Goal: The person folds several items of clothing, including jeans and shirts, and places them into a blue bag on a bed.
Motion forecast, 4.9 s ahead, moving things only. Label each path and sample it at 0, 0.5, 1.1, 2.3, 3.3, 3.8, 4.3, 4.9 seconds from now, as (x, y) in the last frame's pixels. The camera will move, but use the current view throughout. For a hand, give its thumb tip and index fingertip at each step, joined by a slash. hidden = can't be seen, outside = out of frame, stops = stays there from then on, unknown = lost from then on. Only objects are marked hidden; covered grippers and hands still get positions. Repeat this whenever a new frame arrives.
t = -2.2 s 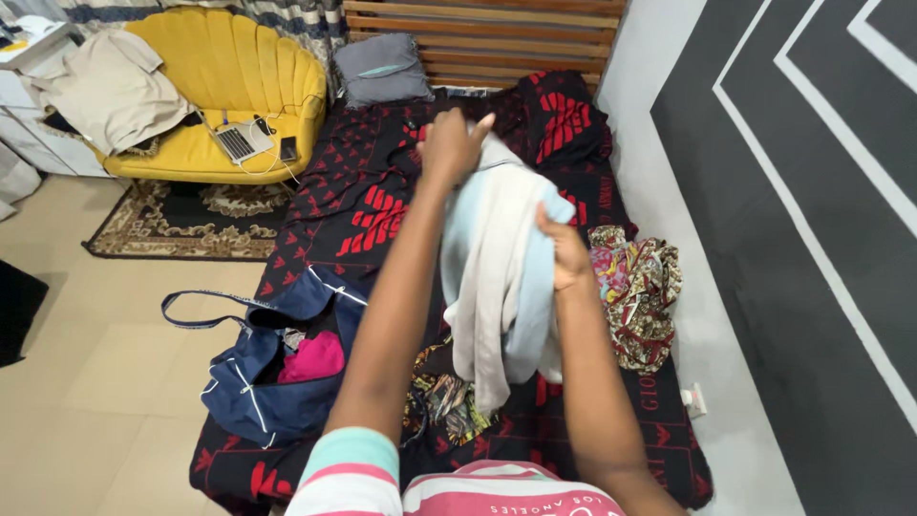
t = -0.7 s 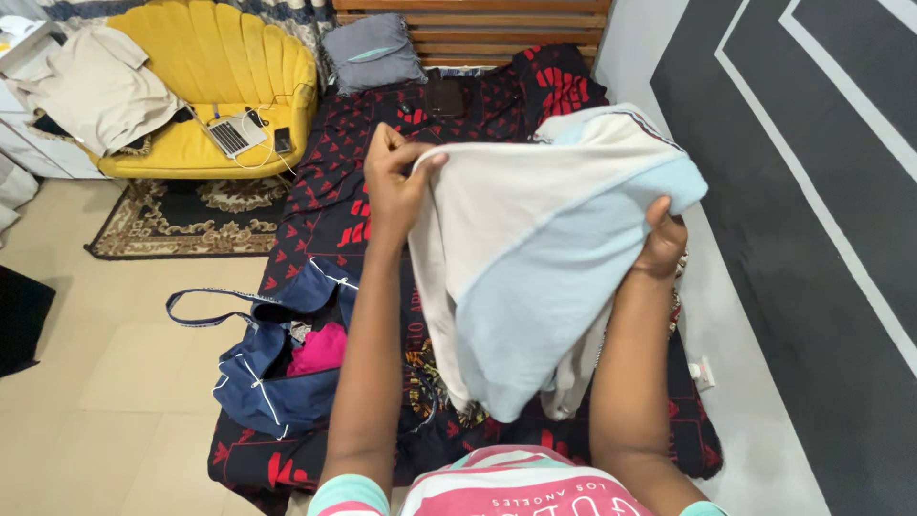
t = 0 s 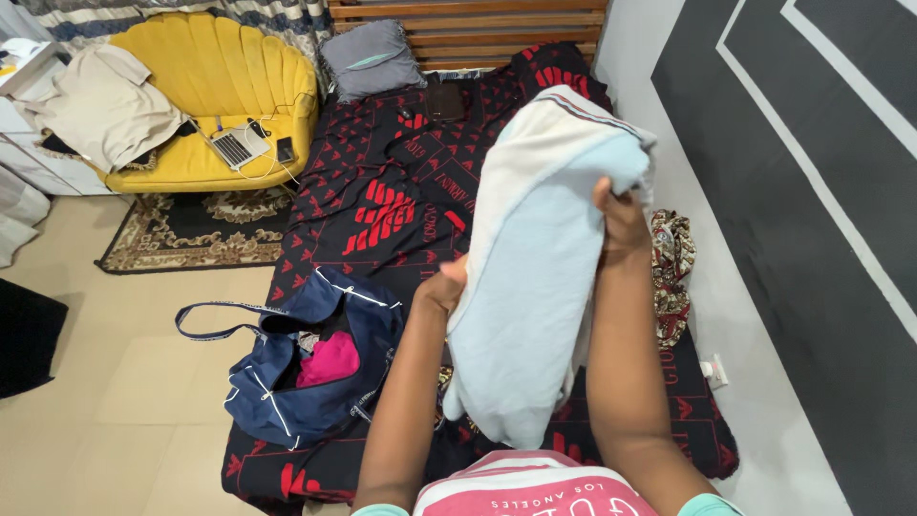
light blue and white garment: (542, 265) (543, 278) (528, 253) (519, 243) (542, 190) (555, 189) (524, 216) (501, 414)
left hand: (485, 259)/(503, 247) (501, 287)/(506, 255) (510, 289)/(515, 269) (507, 176)/(510, 149) (512, 290)/(494, 267) (491, 259)/(484, 221) (521, 316)/(484, 282) (487, 455)/(457, 421)
right hand: (601, 176)/(591, 145) (604, 179)/(596, 155) (586, 179)/(551, 156) (551, 250)/(532, 208) (581, 172)/(562, 157) (597, 187)/(575, 166) (546, 249)/(533, 242) (515, 434)/(510, 441)

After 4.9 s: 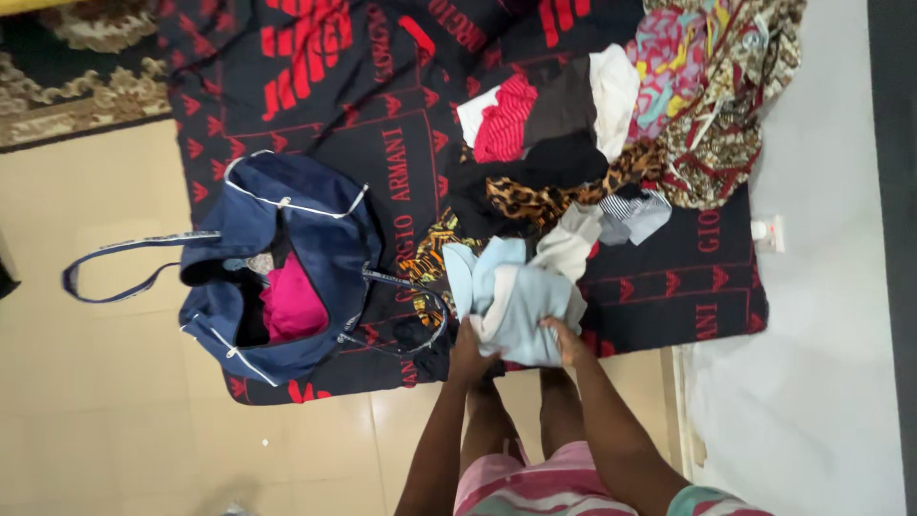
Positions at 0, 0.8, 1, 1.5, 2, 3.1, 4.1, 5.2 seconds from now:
light blue and white garment: (519, 297) (519, 282) (522, 286) (543, 224) (551, 285) (582, 251) (480, 281) (361, 318)
left hand: (506, 350)/(467, 312) (496, 295)/(483, 295) (462, 287)/(484, 290) (485, 247)/(524, 233) (473, 260)/(521, 214) (508, 247)/(537, 173) (448, 307)/(458, 258) (406, 276)/(343, 237)
right hand: (536, 317)/(530, 320) (546, 278)/(541, 277) (555, 288)/(550, 286) (597, 250)/(598, 190) (653, 303)/(635, 230) (478, 226)/(483, 141) (543, 284)/(488, 241) (362, 321)/(344, 287)

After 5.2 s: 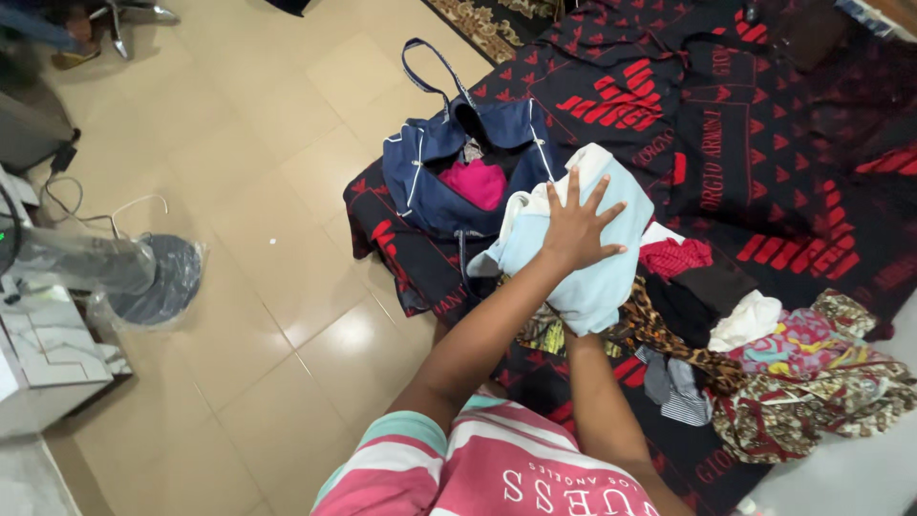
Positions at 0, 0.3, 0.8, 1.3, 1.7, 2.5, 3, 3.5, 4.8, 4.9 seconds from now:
light blue and white garment: (573, 244) (525, 178) (481, 191) (495, 186) (490, 190) (492, 153) (480, 143) (483, 126) (470, 128) (475, 129)
navy blue duffel bag: (466, 169) (466, 169) (466, 169) (480, 173) (481, 177) (482, 185) (475, 192) (487, 198) (471, 167) (477, 166)
left hand: (625, 253)/(624, 204) (574, 209)/(580, 164) (520, 211)/(522, 191) (495, 138)/(488, 161) (500, 146)/(492, 168) (505, 116)/(497, 132) (457, 144)/(447, 128) (442, 145)/(435, 147) (476, 171)/(495, 134) (477, 159)/(497, 134)
right hand: (589, 242)/(580, 224) (527, 197)/(526, 189) (484, 199)/(488, 198) (480, 205)/(485, 204) (475, 211)/(482, 210) (492, 161)/(503, 159) (509, 155)/(525, 145) (452, 153)/(464, 126) (488, 212)/(494, 213) (490, 211)/(495, 212)

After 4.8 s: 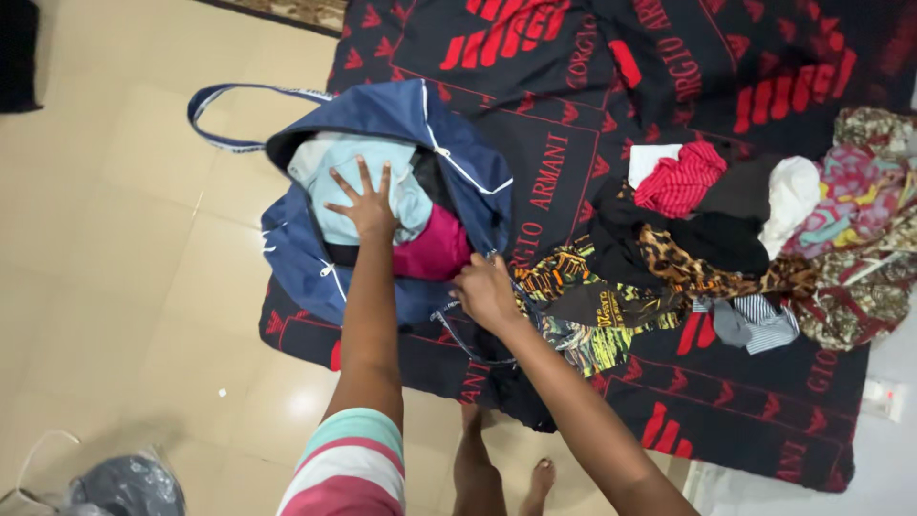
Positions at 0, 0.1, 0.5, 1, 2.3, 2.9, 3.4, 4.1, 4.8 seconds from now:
light blue and white garment: (361, 186) (367, 180) (366, 200) (374, 200) stops
leopard print garment: (705, 275) (705, 275) (705, 275) (705, 275) (743, 298) outside outside (911, 413) (851, 380)
left hand: (399, 220)/(392, 163) (390, 202)/(394, 160) (394, 218)/(396, 175) (500, 247)/(483, 213) (657, 336)/(651, 308) outside outside (909, 258)/(866, 278) (736, 206)/(682, 219)
right hand: (455, 293)/(461, 288) (458, 296)/(464, 293) (472, 326)/(469, 307) (619, 353)/(622, 343) (705, 278)/(701, 272) outside outside outside outside

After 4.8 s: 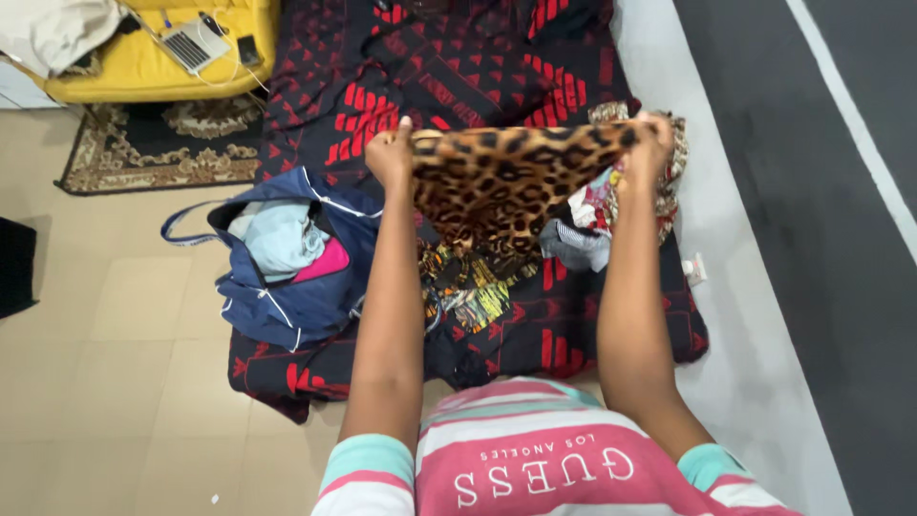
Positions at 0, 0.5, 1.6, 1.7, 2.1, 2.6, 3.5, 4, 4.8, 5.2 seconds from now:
leopard print garment: (509, 183) (506, 173) (503, 196) (502, 189) (495, 190) (554, 146) (541, 156) (511, 156) (443, 178) (359, 199)
left hand: (408, 119)/(400, 139) (378, 117)/(378, 114) (515, 110)/(516, 101) (507, 108)/(509, 100) (440, 102)/(442, 100) (513, 52)/(510, 45) (541, 195)/(520, 173) (447, 164)/(462, 144) (427, 200)/(424, 193) (328, 271)/(321, 271)
right hand: (645, 113)/(643, 123) (645, 112)/(648, 118) (521, 152)/(548, 81) (524, 166)/(542, 98) (549, 149)/(555, 143) (543, 143)/(515, 131) (551, 125)/(524, 112) (617, 154)/(600, 153) (464, 165)/(447, 167) (371, 191)/(376, 182)

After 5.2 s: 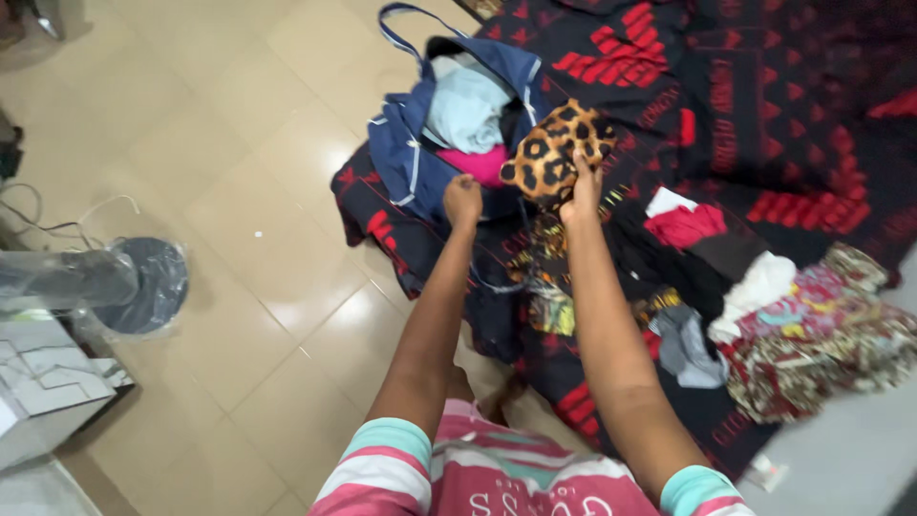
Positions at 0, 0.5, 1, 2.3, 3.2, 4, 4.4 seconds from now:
leopard print garment: (559, 152) (495, 133) (426, 134) (426, 145) (445, 138) stops
small white garment: (668, 202) (668, 202) (668, 202) (668, 202) (668, 202) (668, 218) (648, 222)
navy blue duffel bag: (458, 132) (470, 134) (465, 114) (482, 127) stops
left hand: (475, 183)/(470, 177) (450, 160)/(447, 151) (402, 153)/(405, 149) (459, 177)/(470, 161) (601, 272)/(617, 245) (588, 291)/(600, 265) (572, 296)/(582, 269)
right hand: (576, 152)/(587, 144) (501, 132)/(521, 119) (428, 142)/(444, 119) (512, 176)/(522, 166) (655, 279)/(681, 272) (636, 216)/(650, 200) (643, 232)/(654, 206)

